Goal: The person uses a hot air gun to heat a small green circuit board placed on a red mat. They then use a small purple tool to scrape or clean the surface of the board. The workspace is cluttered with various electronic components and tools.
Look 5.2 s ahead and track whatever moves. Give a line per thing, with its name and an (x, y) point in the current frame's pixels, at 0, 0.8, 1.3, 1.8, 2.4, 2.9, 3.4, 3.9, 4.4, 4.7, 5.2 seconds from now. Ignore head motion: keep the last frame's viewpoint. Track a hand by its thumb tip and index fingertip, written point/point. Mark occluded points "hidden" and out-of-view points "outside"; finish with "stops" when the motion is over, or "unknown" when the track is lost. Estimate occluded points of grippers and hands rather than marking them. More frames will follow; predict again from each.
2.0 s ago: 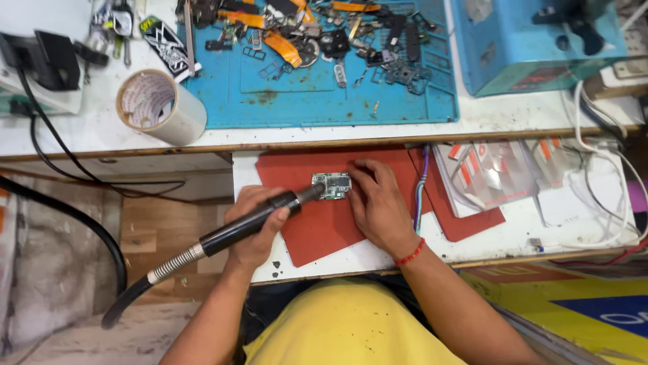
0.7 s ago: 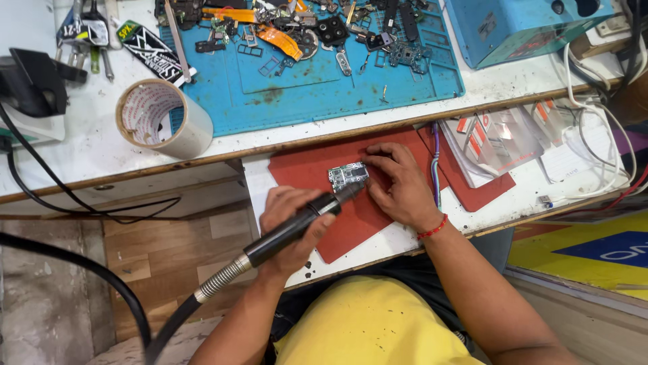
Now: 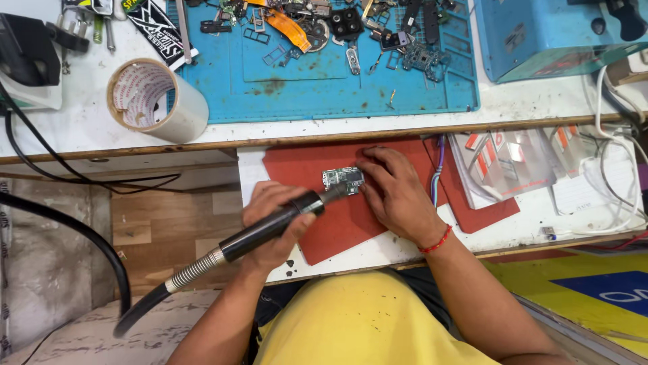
black hot air gun: (271, 226) (274, 212) (280, 218) (279, 229) (259, 215) (280, 253) (110, 183) outside (49, 87) stops
purple and teal toothbrush: (437, 176) (437, 176) (437, 176) (437, 176) (437, 176) (437, 176) (437, 176) (437, 176) (407, 191) (373, 196) (384, 186)
small green circuit board: (343, 180) (343, 180) (343, 180) (343, 180) (343, 180) (343, 180) (343, 180) (343, 180) (343, 180) (355, 172) (356, 175)
left hand: (312, 216)/(301, 193) (316, 210)/(302, 183) (316, 213)/(305, 191) (319, 225)/(306, 197) (306, 202)/(293, 182) (336, 235)/(313, 202) (91, 238)/(118, 209) (2, 109)/(51, 107) (227, 178)/(225, 179) (346, 192)/(331, 161) (357, 195)/(335, 167)
right hand: (364, 187)/(360, 162) (366, 180)/(362, 155) (367, 180)/(363, 157) (368, 180)/(363, 157) (367, 180)/(361, 157) (335, 219)/(308, 184) (350, 185)/(377, 138) (424, 202)/(446, 179) (423, 209)/(421, 197) (399, 222)/(382, 187) (405, 218)/(379, 180)

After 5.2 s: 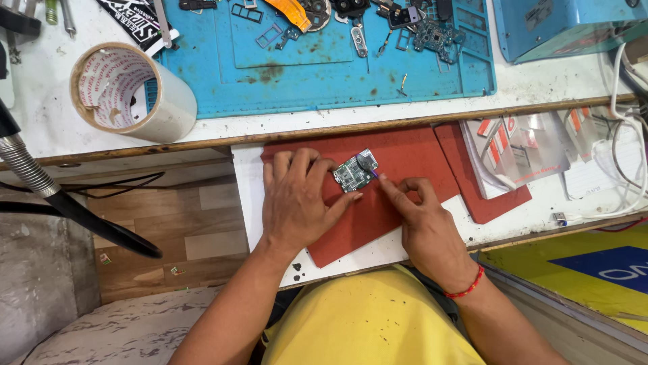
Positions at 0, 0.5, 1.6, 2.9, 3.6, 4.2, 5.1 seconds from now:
purple and teal toothbrush: (386, 184) (374, 191) (369, 196) (375, 178) (378, 191) (386, 170) (399, 170)
left hand: (358, 196)/(333, 167) (354, 198)/(328, 166) (353, 197)/(332, 167) (348, 201)/(328, 175) (350, 195)/(332, 166) (352, 195)/(335, 164) outside
right hand: (410, 216)/(380, 178) (402, 204)/(373, 173) (399, 215)/(367, 183) (399, 203)/(372, 172) (398, 191)/(371, 160) (402, 196)/(378, 164) (411, 202)/(393, 166)

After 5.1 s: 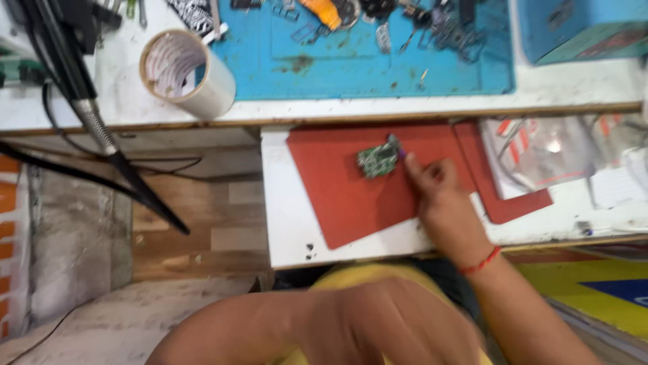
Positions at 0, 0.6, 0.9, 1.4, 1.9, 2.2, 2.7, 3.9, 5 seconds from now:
purple and teal toothbrush: (409, 161) (389, 166) (379, 182) (382, 186) (397, 182) (399, 166) (394, 190) (401, 173) (400, 168)
left hand: outside (367, 190)/(349, 151) (365, 189)/(351, 150) (364, 183)/(347, 153) (368, 183)/(349, 155) (370, 189)/(352, 161) (371, 186)/(356, 157) (373, 188)/(356, 157) (368, 189)/(353, 166)
right hand: (420, 193)/(403, 158) (410, 197)/(383, 168) (407, 201)/(378, 169) (409, 207)/(381, 171) (417, 209)/(391, 174) (416, 208)/(397, 168) (423, 203)/(390, 171) (420, 201)/(393, 165) (414, 199)/(388, 171)

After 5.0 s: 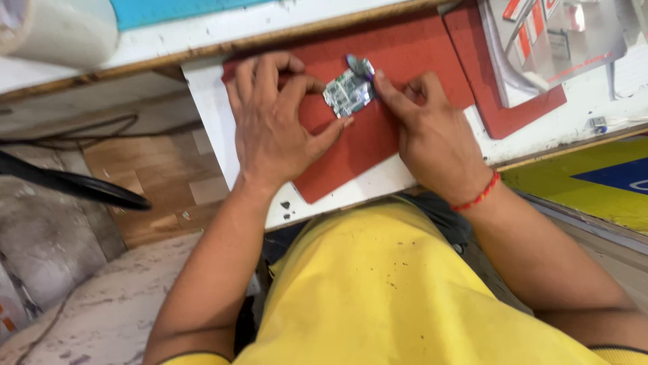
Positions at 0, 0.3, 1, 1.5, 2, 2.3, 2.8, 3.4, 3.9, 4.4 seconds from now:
purple and teal toothbrush: (385, 89) (373, 115) (391, 98) (387, 112) (388, 77) (387, 79) (380, 105) (378, 88) (392, 75) (396, 81)
small green circuit board: (349, 91) (357, 86) (355, 82) (356, 78) (353, 83) (353, 77) (350, 81) (350, 83) (350, 91) (356, 91)
left hand: (346, 123)/(321, 95) (348, 120)/(318, 91) (348, 116)/(321, 87) (351, 111)/(323, 81) (346, 118)/(322, 87) (341, 118)/(318, 85) (340, 117)/(314, 78) (343, 118)/(314, 85) (344, 126)/(319, 89) (354, 122)/(323, 87)
right hand: (406, 129)/(369, 95) (407, 131)/(368, 95) (416, 127)/(378, 89) (421, 129)/(382, 84) (418, 114)/(375, 78) (414, 111)/(376, 74) (402, 119)/(358, 86) (405, 110)/(363, 77) (414, 115)/(378, 84) (421, 114)/(386, 74)

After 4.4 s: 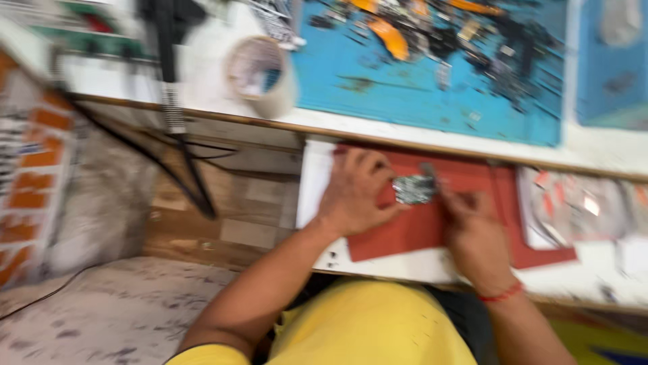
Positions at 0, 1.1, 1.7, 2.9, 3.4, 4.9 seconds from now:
purple and teal toothbrush: (443, 193) (437, 198) (445, 187) (436, 189) (431, 207) (442, 207)
right hand: (456, 222)/(438, 185) (451, 228)/(438, 188) (457, 214)/(445, 178) (450, 216)/(434, 181) (449, 241)/(429, 198) (461, 237)/(437, 194)

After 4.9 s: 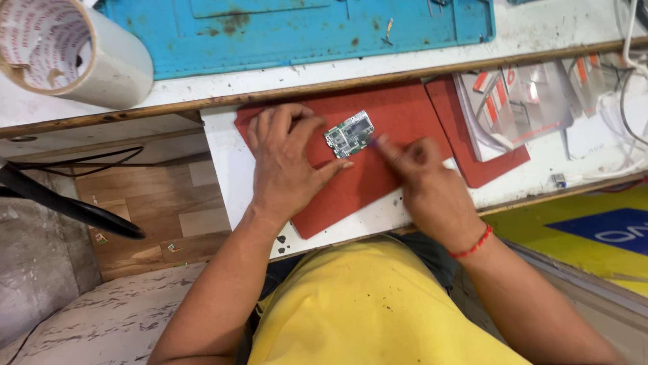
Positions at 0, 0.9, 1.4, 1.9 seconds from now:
purple and teal toothbrush: (387, 149) (368, 152) (376, 128) (387, 119)
right hand: (415, 176)/(378, 136) (396, 170)/(358, 141) (402, 151)/(371, 116) (407, 144)/(385, 109)

